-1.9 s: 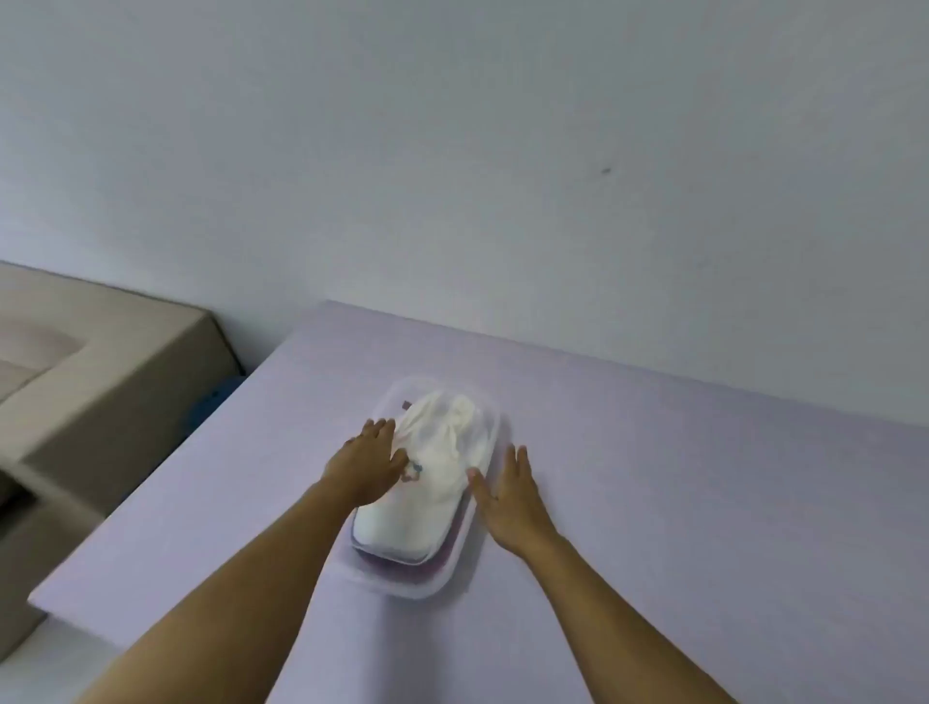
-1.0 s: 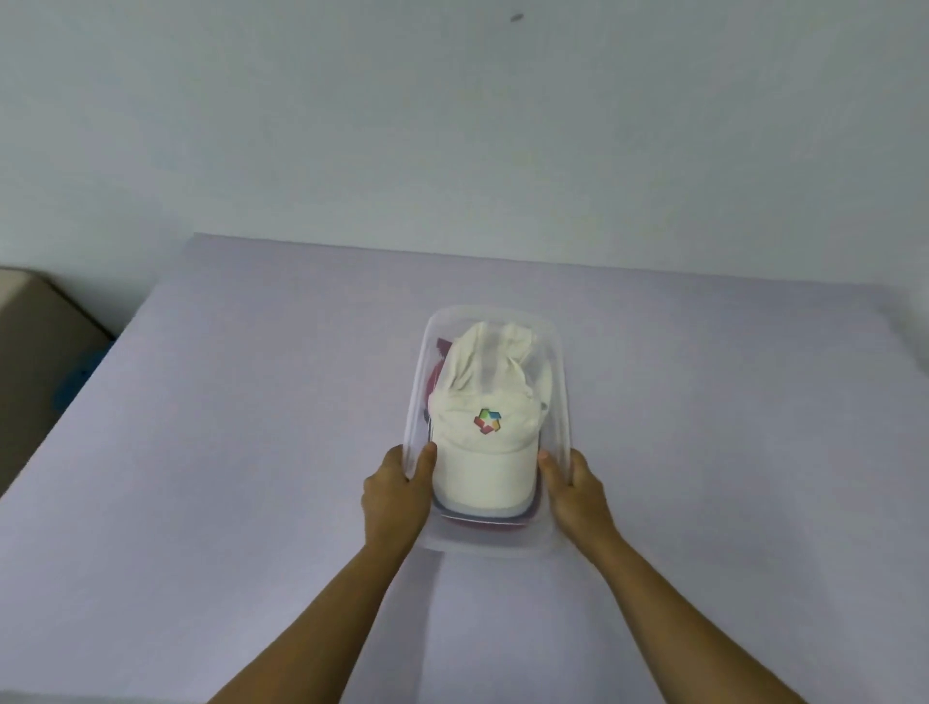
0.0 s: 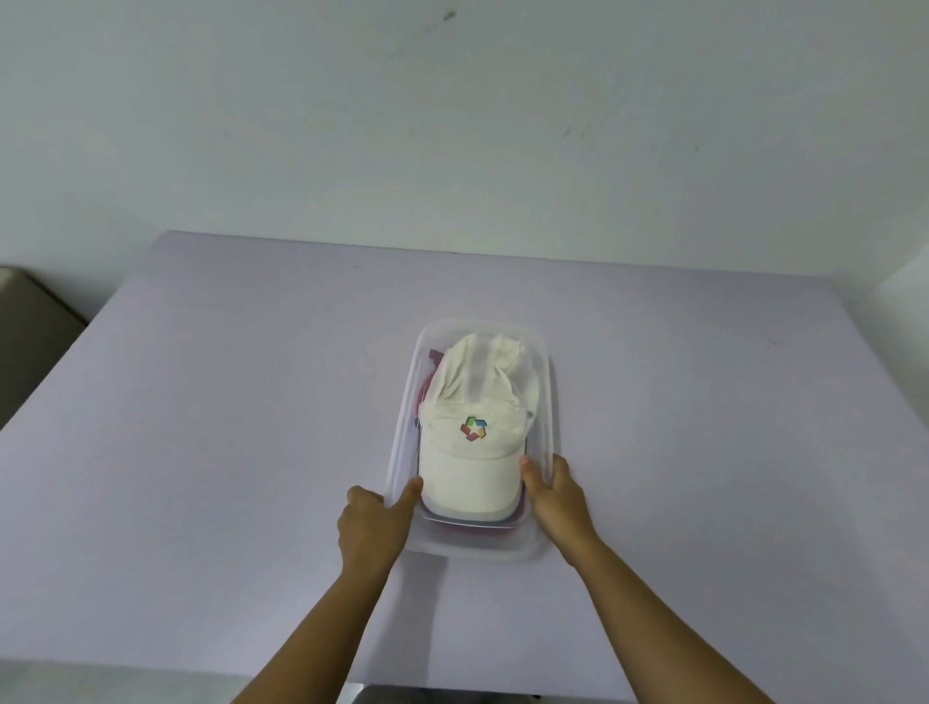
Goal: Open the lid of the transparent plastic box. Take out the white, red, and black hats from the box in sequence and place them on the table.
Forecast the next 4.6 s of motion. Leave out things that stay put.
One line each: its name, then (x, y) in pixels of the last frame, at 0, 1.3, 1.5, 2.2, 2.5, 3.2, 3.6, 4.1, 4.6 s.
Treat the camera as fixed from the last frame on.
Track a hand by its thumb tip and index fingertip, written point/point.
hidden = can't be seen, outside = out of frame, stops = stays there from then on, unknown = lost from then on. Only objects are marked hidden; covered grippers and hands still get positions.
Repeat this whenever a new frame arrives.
transparent plastic lid: (475, 437) (474, 435) (474, 424) (319, 406) (338, 426) (337, 435) stops
white cap with colorful logo: (475, 428) (475, 427) (475, 427) (475, 427) (475, 427) (475, 427) (471, 417) (573, 329) (618, 371)
left hand: (415, 477)/(382, 503) (417, 469)/(382, 494) (416, 470)/(376, 487) (261, 437)/(234, 417) (282, 443)/(262, 426) (323, 431)/(302, 408) (403, 422)/(390, 407) (397, 427)/(389, 416) (401, 426)/(388, 407)
right hand: (525, 456)/(544, 451) (531, 452)/(554, 443) (534, 436)/(565, 419) (407, 534)/(408, 535) (410, 530)/(394, 534) (469, 509)/(463, 424) (480, 499)/(464, 414) (612, 414)/(610, 352) (639, 442)/(633, 384)

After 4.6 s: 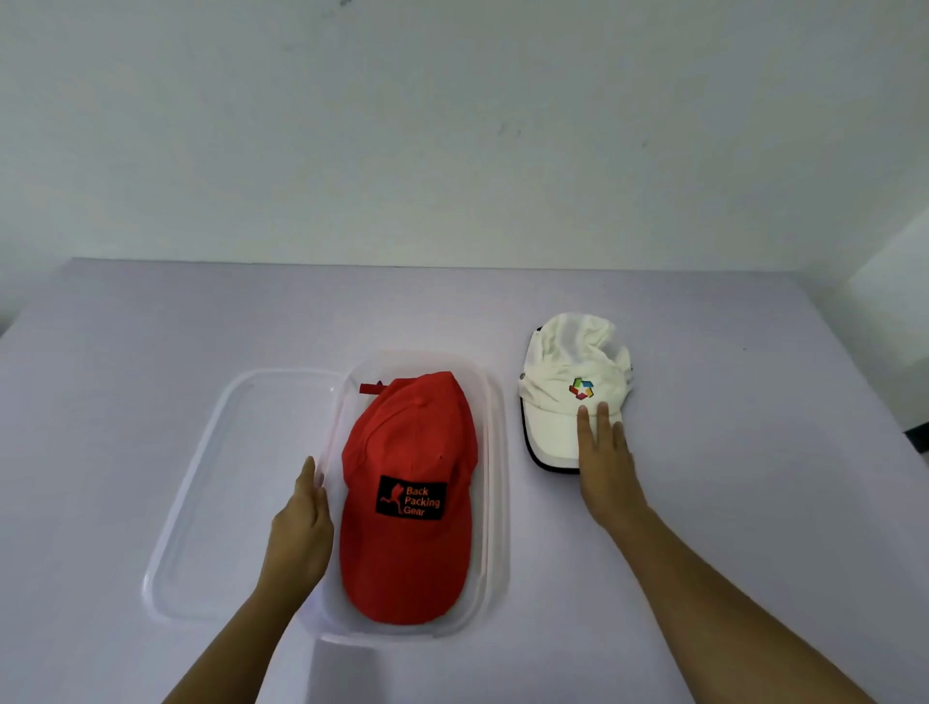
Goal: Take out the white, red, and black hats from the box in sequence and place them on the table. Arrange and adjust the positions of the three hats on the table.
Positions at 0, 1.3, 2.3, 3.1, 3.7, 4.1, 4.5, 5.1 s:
white cap with colorful logo: (575, 390) (573, 372) stops
red cap with black patch: (409, 496) (404, 446) (719, 501) (728, 504) stops
black cap with maroon brim: hidden (409, 519) (409, 519) (409, 519) (409, 494) (405, 477) (389, 421) (598, 405)
left hand: (318, 482)/(308, 456) (302, 449)/(321, 458) (697, 515)/(671, 485) (603, 472)/(588, 429) (372, 511)/(363, 496) (354, 506)/(360, 497) (327, 451)/(358, 444) (529, 402)/(575, 412)
right hand: (598, 473)/(588, 409) (442, 524)/(432, 459) (758, 611)/(825, 532) (658, 550)/(670, 474) (427, 588)/(421, 473) (429, 558)/(418, 467) (457, 538)/(437, 433) (686, 403)/(631, 399)

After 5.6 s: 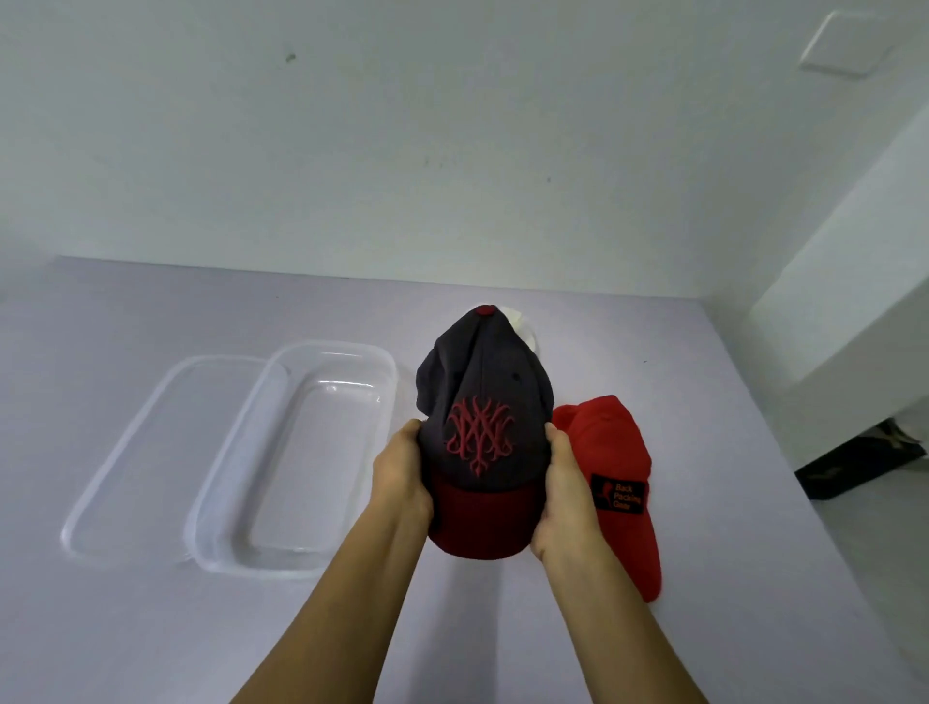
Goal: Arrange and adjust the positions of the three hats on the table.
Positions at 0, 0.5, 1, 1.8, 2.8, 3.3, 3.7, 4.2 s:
black cap with maroon brim: (483, 434) (448, 442) (455, 421) (474, 430) (463, 524) (461, 536) (462, 540) (465, 530)
left hand: (432, 424)/(452, 427) (420, 438)/(446, 449) (408, 408)/(435, 415) (376, 358)/(380, 358) (459, 430)/(456, 443) (448, 452)/(449, 462) (437, 446)/(439, 475) (447, 445)/(445, 455)
right hand: (537, 420)/(506, 428) (497, 454)/(467, 448) (513, 413)/(491, 433) (547, 416)/(516, 430) (490, 462)/(489, 459) (483, 479)/(491, 476) (483, 461)/(489, 474) (499, 451)/(503, 464)

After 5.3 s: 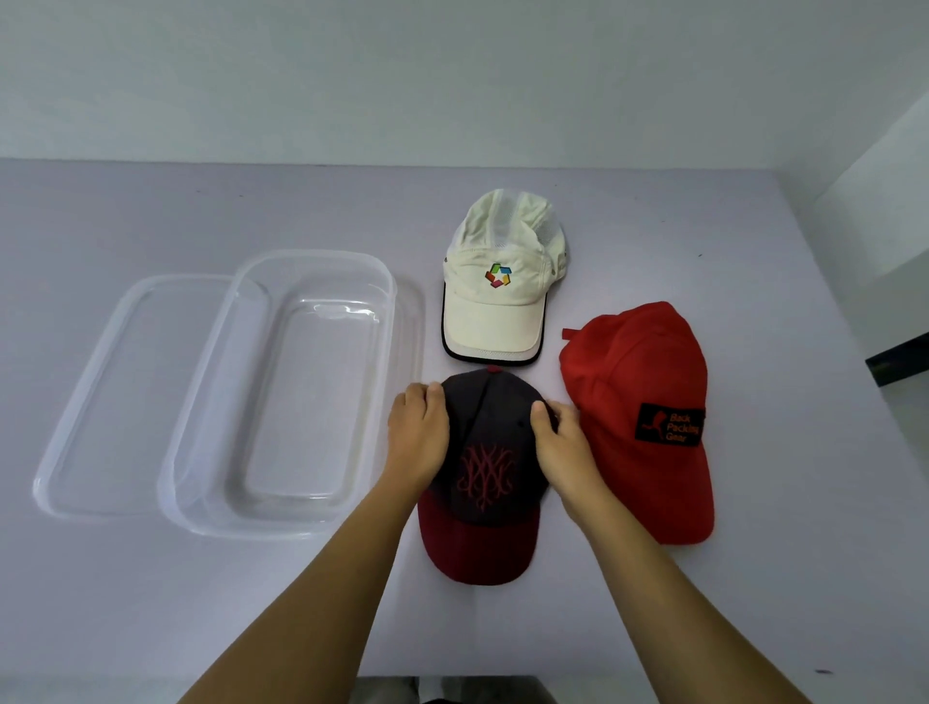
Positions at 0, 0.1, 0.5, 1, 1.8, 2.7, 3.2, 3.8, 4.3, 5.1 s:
red cap with black patch: (644, 418) (644, 418) (644, 418) (644, 418) (644, 418) (626, 425) (661, 440) (675, 420) (669, 432) (654, 460)
black cap with maroon brim: (485, 475) (484, 481) (483, 473) (478, 471) (472, 461) (482, 469) stops
left hand: (431, 381)/(441, 406) (426, 387)/(437, 414) (440, 422)/(406, 401) (450, 549)/(412, 459) (458, 538)/(431, 466) (629, 521)/(614, 439) (641, 534)/(627, 440) (706, 523)/(637, 411) (628, 332)/(615, 311) (666, 322)/(661, 347)
right hand: (535, 404)/(542, 399) (532, 403)/(540, 397) (515, 443)/(539, 414) (509, 565)/(541, 465) (494, 543)/(534, 469) (667, 530)/(689, 484) (686, 522)/(737, 454) (716, 501)/(747, 431) (725, 536)/(763, 458) (759, 370)/(704, 346)

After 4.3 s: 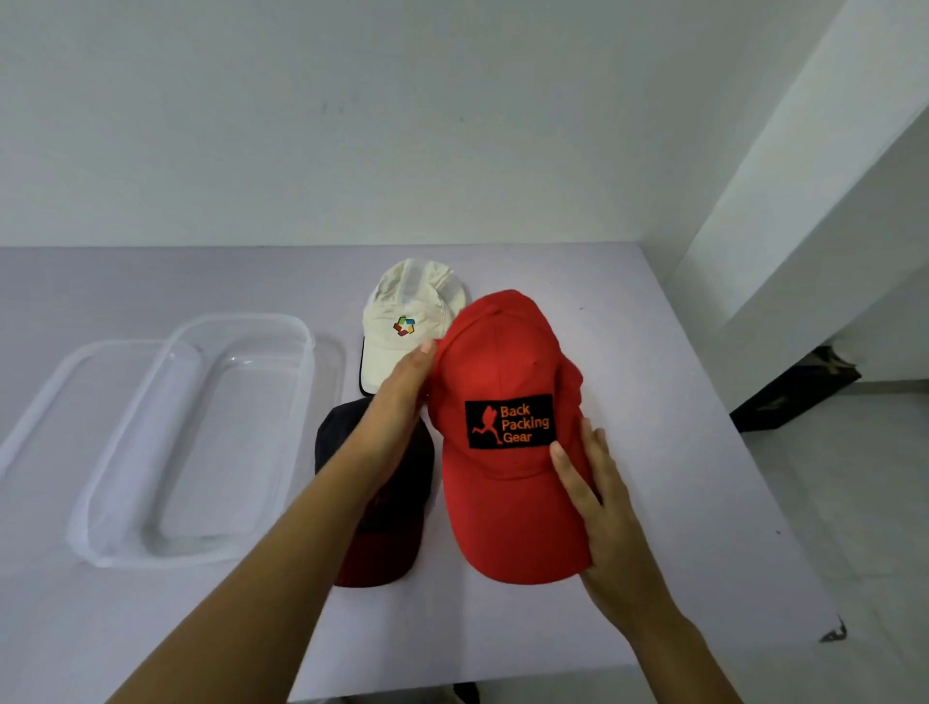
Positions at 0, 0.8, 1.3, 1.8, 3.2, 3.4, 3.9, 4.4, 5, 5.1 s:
red cap with black patch: (508, 435) (495, 458) (523, 498) (518, 501) (515, 482) (513, 479) (518, 484) (514, 472) stops
left hand: (448, 351)/(459, 342) (474, 342)/(484, 365) (483, 403)/(486, 425) (475, 421)/(474, 441) (508, 571)/(482, 479) (524, 553)/(479, 475) (503, 575)/(482, 485) (396, 385)/(387, 312) (378, 366)/(373, 316) (381, 368)/(380, 310)
right hand: (541, 510)/(550, 439) (538, 373)/(517, 363) (549, 412)/(556, 440) (569, 435)/(560, 446) (545, 546)/(563, 478) (530, 539)/(553, 486) (540, 566)/(563, 494) (456, 392)/(458, 339) (408, 379)/(415, 315) (406, 370)/(414, 311)

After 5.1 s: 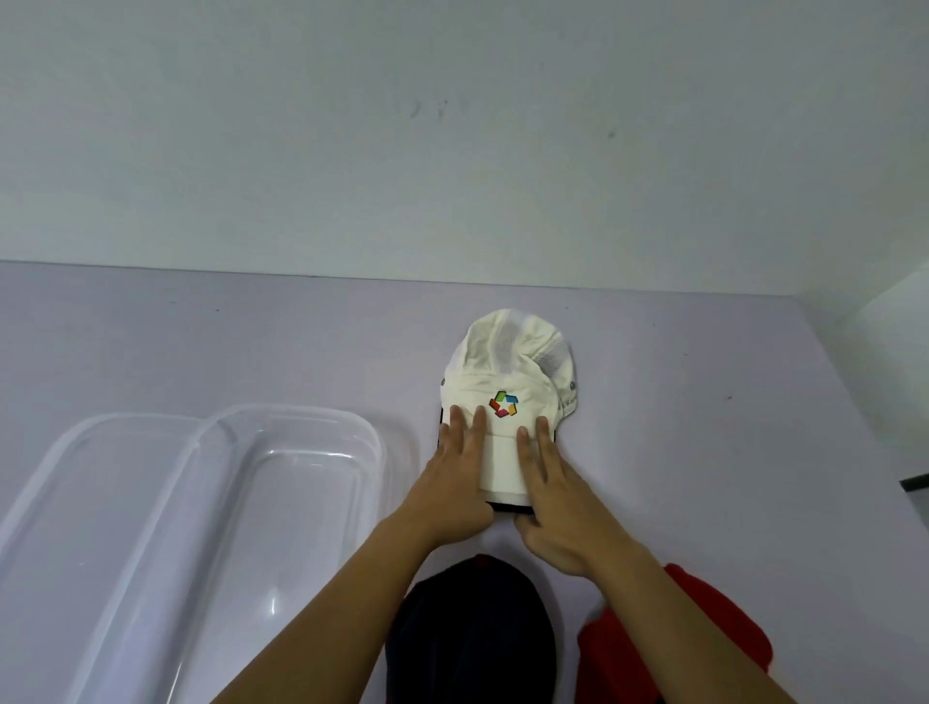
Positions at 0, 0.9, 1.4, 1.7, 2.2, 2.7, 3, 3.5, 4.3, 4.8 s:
white cap with colorful logo: (504, 406) (528, 393) (535, 428) (527, 426) (532, 450) (516, 505) (505, 549) (472, 582) (502, 513) (480, 415)
left hand: (480, 497)/(479, 406) (499, 485)/(479, 382) (509, 505)/(479, 419) (500, 499)/(468, 412) (480, 580)/(474, 421) (470, 379)/(502, 402) (477, 396)/(499, 428) (429, 375)/(426, 483) (432, 357)/(446, 383) (449, 439)/(466, 420)
right hand: (515, 502)/(533, 420) (559, 487)/(591, 385) (537, 515)/(591, 411) (525, 506)/(577, 408) (572, 540)/(576, 440) (563, 607)/(573, 504) (611, 453)/(600, 378) (654, 614)/(592, 409) (582, 518)/(537, 436) (508, 490)/(522, 421)

